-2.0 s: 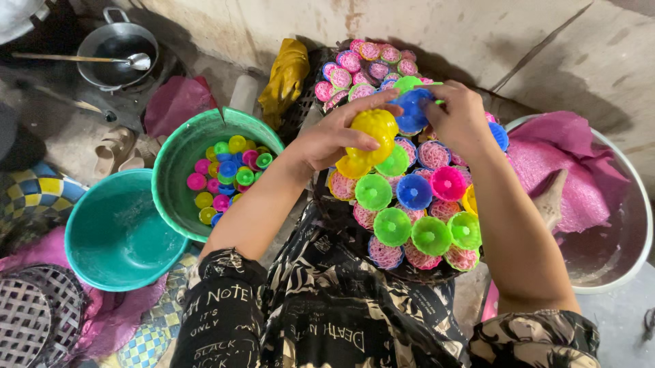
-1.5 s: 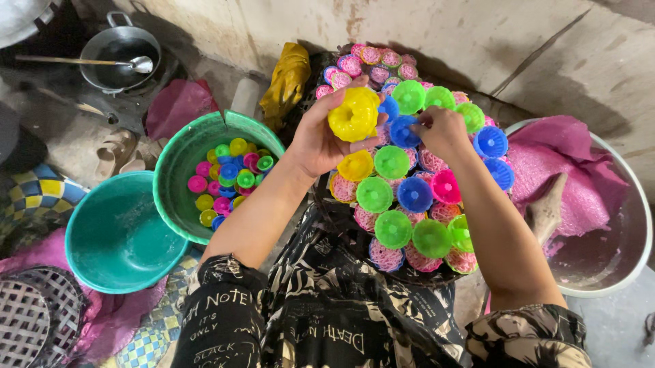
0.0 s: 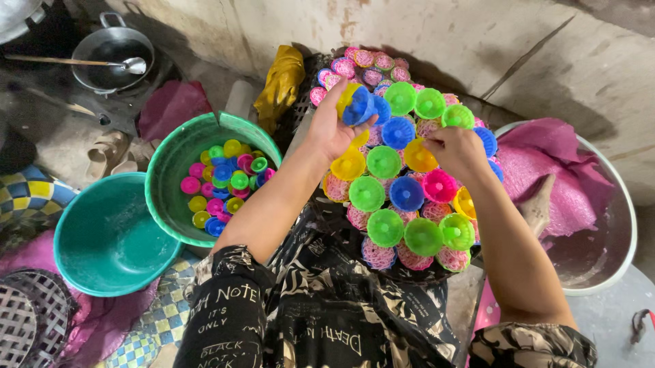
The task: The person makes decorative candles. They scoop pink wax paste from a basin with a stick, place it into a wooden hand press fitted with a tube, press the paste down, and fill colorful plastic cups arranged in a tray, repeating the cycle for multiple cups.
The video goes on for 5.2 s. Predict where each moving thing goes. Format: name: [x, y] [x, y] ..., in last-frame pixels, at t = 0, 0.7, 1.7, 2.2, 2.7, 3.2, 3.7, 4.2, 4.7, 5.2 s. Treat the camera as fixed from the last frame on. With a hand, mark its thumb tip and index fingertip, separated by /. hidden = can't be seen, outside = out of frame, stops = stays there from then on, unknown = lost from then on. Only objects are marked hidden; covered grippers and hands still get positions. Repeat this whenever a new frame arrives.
blue plastic cup: [358, 106] [379, 115] [365, 107] [339, 99] [343, 97] [441, 106] [449, 158] stops
yellow plastic cup: [345, 100] [366, 105] [353, 99] [325, 94] [331, 90] [407, 91] [423, 114] [428, 132] stops
left hand: [341, 80]/[356, 87] [369, 90]/[375, 88] [357, 82]/[365, 87] [322, 80]/[332, 76] [326, 78]/[338, 74] [409, 84]/[412, 82] [419, 99]/[410, 99] [420, 126]/[410, 119] [403, 175]/[406, 169] [404, 178]/[401, 178]
right hand: [426, 145]/[428, 140] [419, 138]/[423, 136] [409, 126]/[423, 130] [407, 82]/[406, 76] [408, 71]/[409, 56] [448, 99]/[443, 82] [453, 149]/[450, 140] [443, 129]/[452, 120] [432, 149]/[430, 142] [437, 147]/[437, 136]

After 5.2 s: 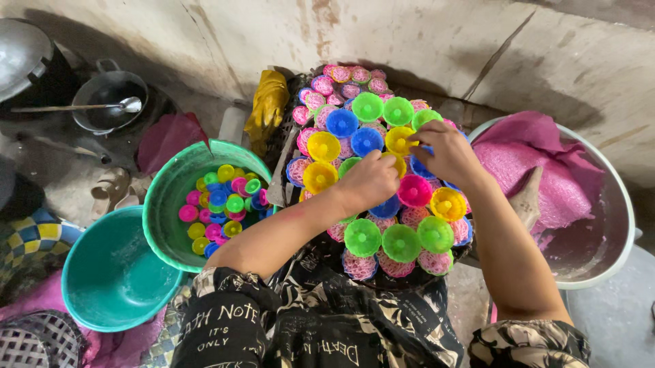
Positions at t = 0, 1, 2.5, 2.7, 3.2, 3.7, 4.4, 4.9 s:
wooden press half with metal tube: hidden hidden [549, 178] [513, 239] [396, 143] [299, 111] [317, 126] [306, 119]
wooden press half with white plunger: hidden hidden [646, 162] [652, 228] [616, 174] [405, 147] [393, 152] [391, 162]
wooden scooping stick: hidden hidden hidden hidden [548, 259] [527, 256] [519, 255] [524, 213]
left hand: [385, 186]/[383, 186] [371, 224]/[367, 209] [515, 164]/[522, 155] [474, 214]/[484, 204] [456, 161]/[466, 140] [311, 125]/[319, 110] [313, 130]/[321, 114] [307, 126]/[315, 110]
right hand: [414, 152]/[413, 141] [431, 212]/[431, 200] [596, 164]/[611, 146] [613, 209]/[621, 205] outside [453, 213]/[453, 228] [528, 261]/[522, 257] [529, 220]/[516, 208]

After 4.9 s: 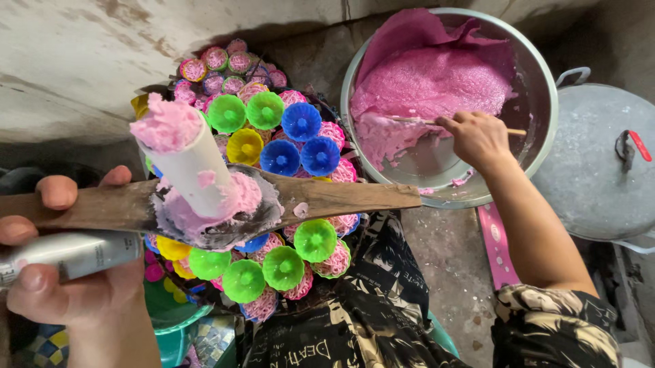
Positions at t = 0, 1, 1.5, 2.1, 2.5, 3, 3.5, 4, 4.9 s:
wooden press half with metal tube: [31, 261] [131, 294] [433, 163] [419, 128] [443, 127] [425, 138] [400, 102] [436, 136] [445, 108]
wooden press half with white plunger: [217, 206] [313, 278] [419, 207] [410, 180] [414, 157] [405, 174] [413, 170] [404, 173] [442, 176]
wooden scooping stick: [450, 124] [466, 152] [602, 158] outside outside [588, 124] [625, 111] [628, 114] [494, 116]
left hand: [43, 265]/[39, 241] [214, 288]/[204, 248] [442, 147]/[447, 124] [420, 84]/[424, 81] [425, 92]/[437, 74] [426, 120]/[424, 99] [409, 59]/[424, 75] [429, 122]/[431, 99] [440, 94]/[433, 84]
right hand: [454, 132]/[439, 123] [485, 164]/[483, 151] [639, 180]/[619, 147] [625, 179]/outside [637, 144]/outside [493, 148]/[490, 129] [600, 120]/[634, 95] [561, 137]/[585, 111] [503, 135]/[503, 135]

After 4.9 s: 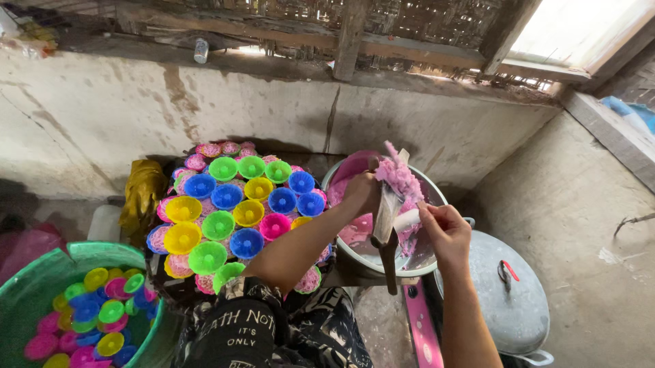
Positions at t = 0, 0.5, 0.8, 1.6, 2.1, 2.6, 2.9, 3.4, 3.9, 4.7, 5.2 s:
wooden press half with metal tube: [390, 196] [390, 195] [372, 181] [364, 177] [303, 151] [267, 200] [266, 223] [280, 234] [271, 262] [284, 255] [283, 258]
wooden press half with white plunger: [387, 243] [377, 225] [378, 225] [371, 226] [349, 223] [379, 221] [347, 194] [301, 216] [342, 223] [310, 230] [306, 239]
wooden scooping stick: [418, 202] [436, 214] [428, 218] [422, 223] [409, 253] hidden hidden hidden hidden hidden hidden
left hand: [387, 187]/[383, 181] [388, 182]/[387, 173] [376, 176]/[371, 169] [373, 161]/[369, 163] [323, 181]/[336, 166] [285, 223]/[285, 169] [276, 239]/[283, 209] [284, 260]/[287, 234] [176, 195]/[217, 122] [137, 161]/[195, 131] [157, 166]/[213, 144]
right hand: [423, 213]/[423, 215] [428, 213]/[441, 212] [428, 226]/[434, 223] [422, 233]/[430, 228] [398, 237]/[410, 230] [395, 233]/[355, 218] [330, 248]/[371, 171] [295, 288]/[312, 211] [388, 270]/[332, 295] [391, 264]/[378, 270] [378, 279]/[368, 285]

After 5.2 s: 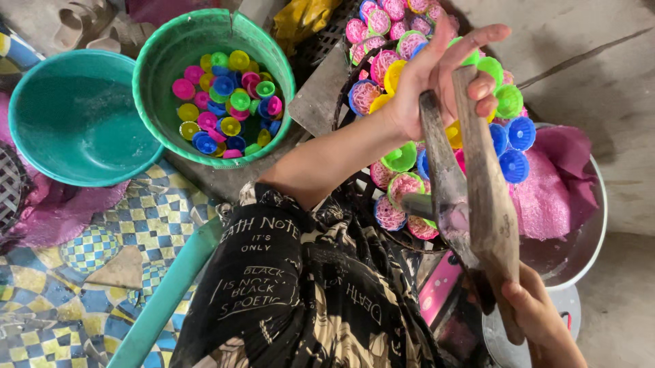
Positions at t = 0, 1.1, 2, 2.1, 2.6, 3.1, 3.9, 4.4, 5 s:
wooden press half with metal tube: [451, 204] [502, 180] [441, 143] [446, 145] [444, 145] [417, 137] [592, 233] [522, 201] [587, 73]
wooden press half with white plunger: [493, 210] [554, 176] [474, 142] [477, 143] [472, 147] [443, 138] [630, 243] outside [616, 199]
wooden scooping stick: hidden hidden hidden hidden hidden hidden hidden [553, 276] [466, 227]
left hand: [434, 21]/[506, 33] outside/[563, 15] outside outside outside outside [557, 215]/[575, 209] [491, 199]/[515, 188] [609, 108]/[612, 79]
right hand: [515, 287]/[480, 268] [588, 267]/[511, 244] [507, 192]/[488, 211] [508, 197]/[490, 217] [498, 198]/[487, 200] [462, 189]/[454, 190] outside outside [463, 227]/[479, 214]

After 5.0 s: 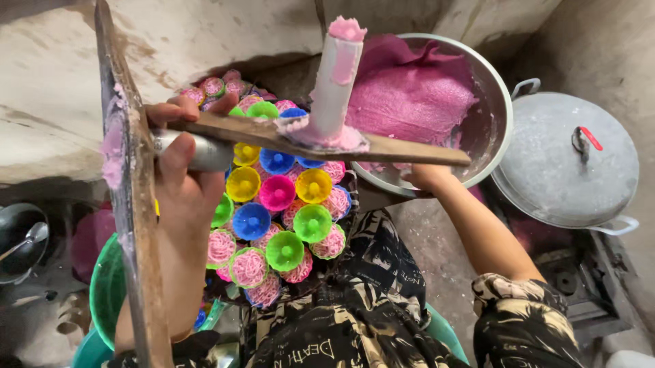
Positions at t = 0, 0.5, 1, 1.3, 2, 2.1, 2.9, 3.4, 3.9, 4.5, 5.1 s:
wooden press half with metal tube: [125, 164] [156, 128] [162, 132] [150, 144] [418, 145] [417, 141] [419, 121] [409, 129] [382, 111] [415, 131] [413, 115]
wooden press half with white plunger: [322, 141] [334, 129] [337, 142] [330, 152] [401, 190] [399, 187] [398, 175] [381, 183] [399, 196] [391, 178] [406, 174]
wooden scooping stick: [407, 172] [426, 158] [401, 158] [415, 169] [513, 127] [525, 118] [556, 94] [513, 118] [546, 107] [538, 96] [449, 131]
left hand: [188, 143]/[176, 120] [217, 132]/[203, 109] [225, 151]/[213, 121] [215, 157]/[207, 128] [413, 145]/[409, 124] [413, 148]/[408, 123] [402, 123]/[396, 111] [399, 128]/[389, 115] [380, 111]/[388, 99] [403, 127]/[396, 114] [408, 107]/[411, 87]
right hand: [403, 175]/[404, 153] [421, 156]/[402, 149] [395, 160]/[391, 154] [427, 171]/[407, 168] [529, 133]/[510, 121] [529, 127]/[515, 111] [534, 99]/[546, 78] [459, 134]/[447, 125] [530, 113]/[549, 95] [464, 127]/[475, 113] [460, 142]/[461, 137]

